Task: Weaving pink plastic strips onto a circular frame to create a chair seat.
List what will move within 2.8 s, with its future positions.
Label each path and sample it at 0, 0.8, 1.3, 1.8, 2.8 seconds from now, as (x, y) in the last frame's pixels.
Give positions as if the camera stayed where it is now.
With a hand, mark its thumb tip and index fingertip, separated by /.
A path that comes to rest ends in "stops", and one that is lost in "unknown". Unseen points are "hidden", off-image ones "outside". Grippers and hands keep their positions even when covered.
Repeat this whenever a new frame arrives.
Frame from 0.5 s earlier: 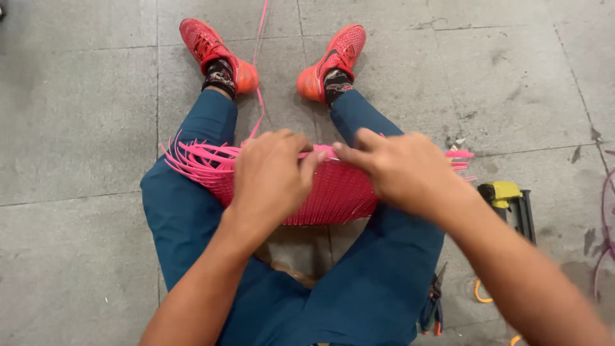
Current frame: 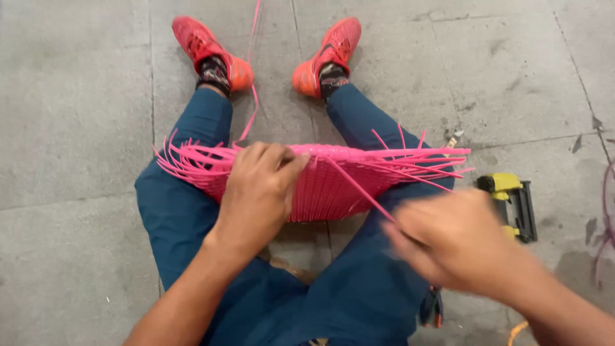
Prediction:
pink plastic strip: hidden (354, 138) (339, 151) (344, 160) (373, 147)
left hand: (294, 176)/(306, 157) (337, 139)/(336, 145) (332, 143)/(316, 149) (339, 151)/(320, 156) (336, 181)/(344, 149)
right hand: (381, 228)/(418, 235) (397, 146)/(360, 140) (371, 161)/(349, 156) (370, 170)/(343, 158) (395, 138)/(404, 133)

